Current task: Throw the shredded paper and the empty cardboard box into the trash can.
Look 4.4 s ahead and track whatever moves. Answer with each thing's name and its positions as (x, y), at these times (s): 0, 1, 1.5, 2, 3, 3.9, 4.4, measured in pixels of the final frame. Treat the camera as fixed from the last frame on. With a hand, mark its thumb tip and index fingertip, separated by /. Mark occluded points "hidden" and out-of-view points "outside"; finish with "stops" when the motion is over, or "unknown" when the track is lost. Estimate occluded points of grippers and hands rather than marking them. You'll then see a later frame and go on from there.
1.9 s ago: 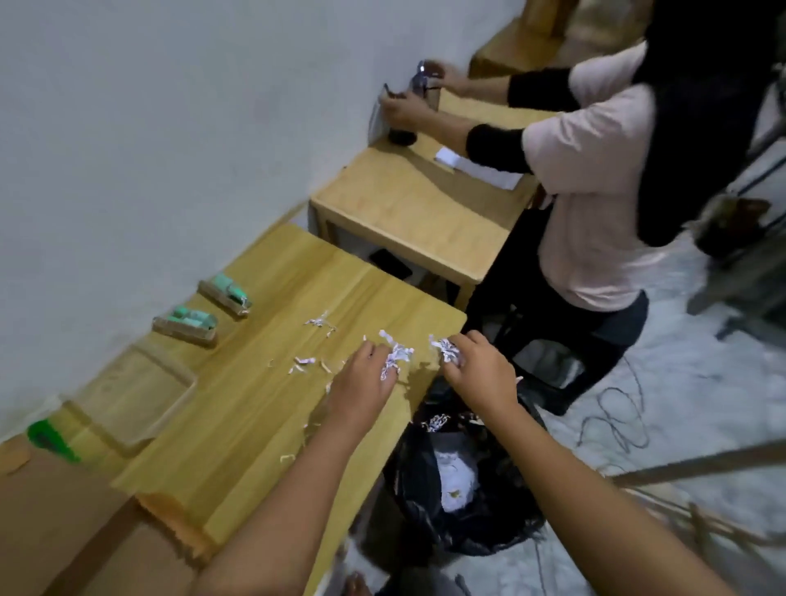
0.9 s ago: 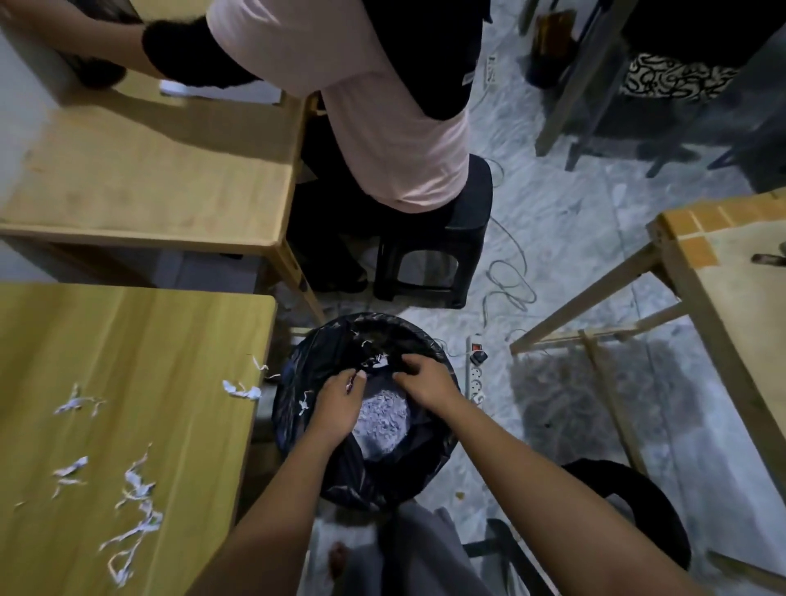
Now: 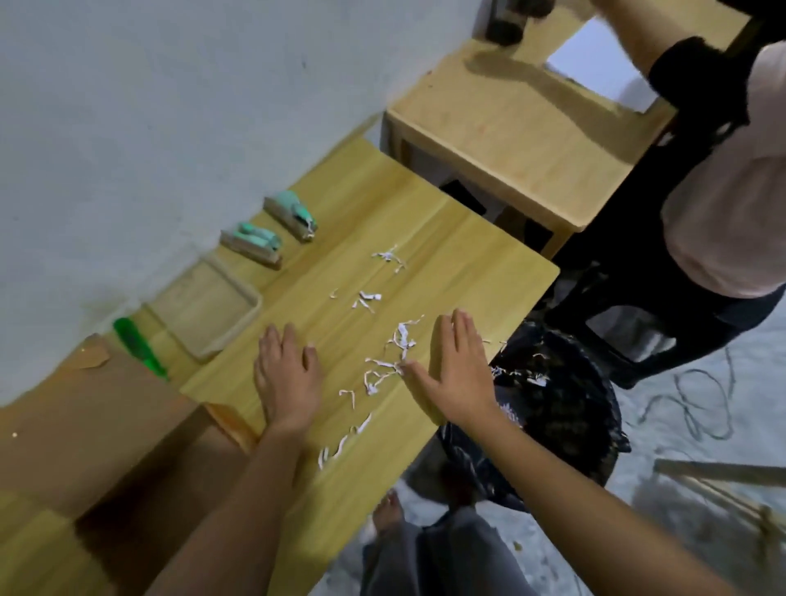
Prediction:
loose white paper shreds: (388, 354) (376, 313) (335, 300) (364, 335) hidden hidden hidden
tiny paper scrap: (333, 295) (333, 295) (333, 295) (333, 295) (333, 295) (333, 295) (303, 313)
left hand: (307, 348)/(287, 328) (300, 342)/(284, 320) (301, 338)/(285, 325) (301, 342)/(284, 325) (342, 345)/(314, 325) (334, 369)/(304, 353) (333, 371)/(308, 354)
right hand: (403, 358)/(449, 311) (351, 326)/(403, 264) (315, 307)/(316, 267) (348, 322)/(344, 324) (574, 386)/(592, 376) (358, 334)/(362, 292) (316, 318)/(301, 312)

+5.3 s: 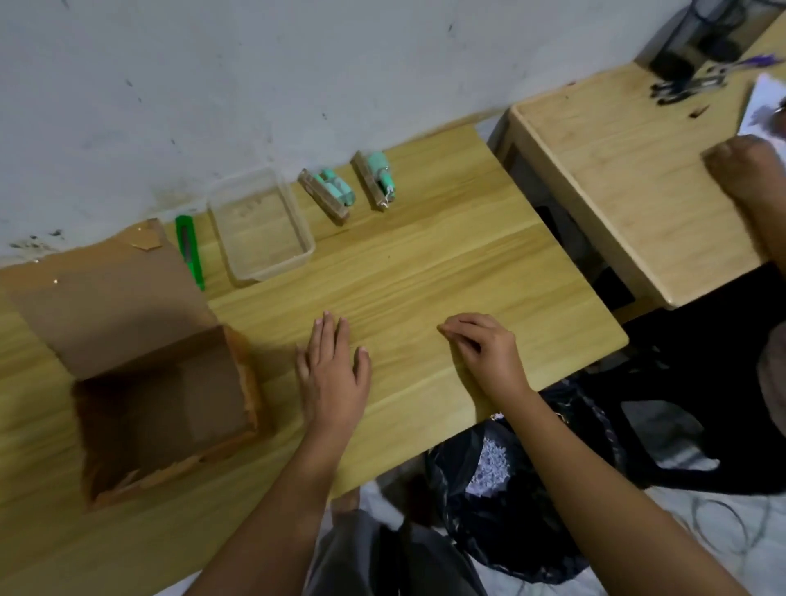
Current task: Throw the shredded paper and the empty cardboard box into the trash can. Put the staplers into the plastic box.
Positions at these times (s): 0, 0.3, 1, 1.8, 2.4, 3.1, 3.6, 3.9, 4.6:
tiny paper scrap: (440, 328) (512, 368) hidden hidden hidden hidden hidden hidden hidden
open brown cardboard box: (147, 362) (147, 362) (147, 362) (201, 353) (543, 332) (494, 479) (494, 479) hidden hidden
left hand: (364, 347)/(346, 321) (411, 350)/(398, 316) (415, 352)/(403, 318) (73, 435)/(56, 416) (476, 345)/(483, 304) (556, 475)/(539, 450) (599, 392)/(587, 371) (411, 242)/(415, 231) (222, 227)/(205, 219)
right hand: (450, 338)/(443, 328) (514, 376)/(512, 367) (625, 457)/(633, 443) (195, 380)/(212, 315) (615, 409)/(654, 354) (632, 561)/(657, 545) (636, 428)/(667, 407) (497, 271)/(517, 252) (309, 194)/(374, 147)

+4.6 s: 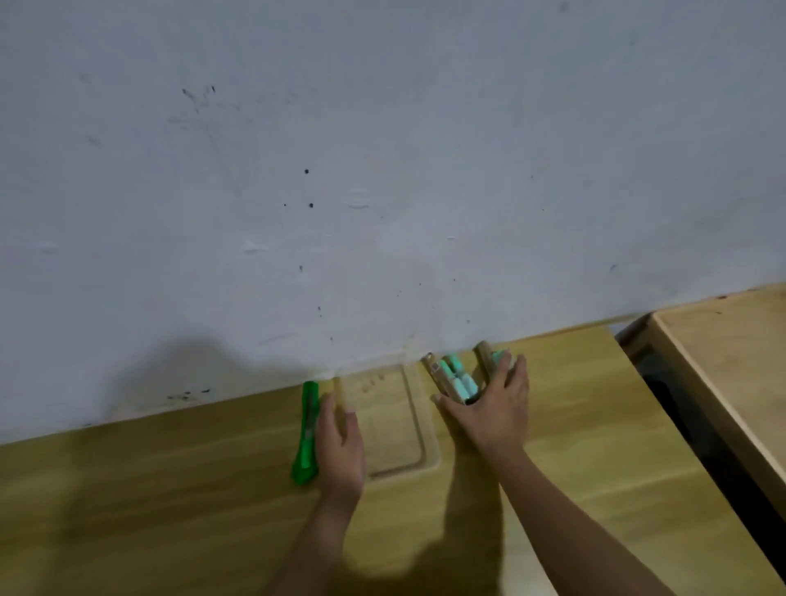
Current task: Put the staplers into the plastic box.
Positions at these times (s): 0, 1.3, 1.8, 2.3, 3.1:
pair of mint green staplers: (472, 372) (455, 377) (384, 391) (375, 403) (374, 401)
left hand: (350, 412)/(333, 394) (353, 411)/(341, 391) (347, 414)/(355, 393) (351, 413)/(364, 394) (353, 423)/(352, 397)
right hand: (439, 391)/(511, 351) (437, 398)/(489, 353) (376, 415)/(413, 358) (372, 427)/(394, 380) (368, 421)/(380, 379)

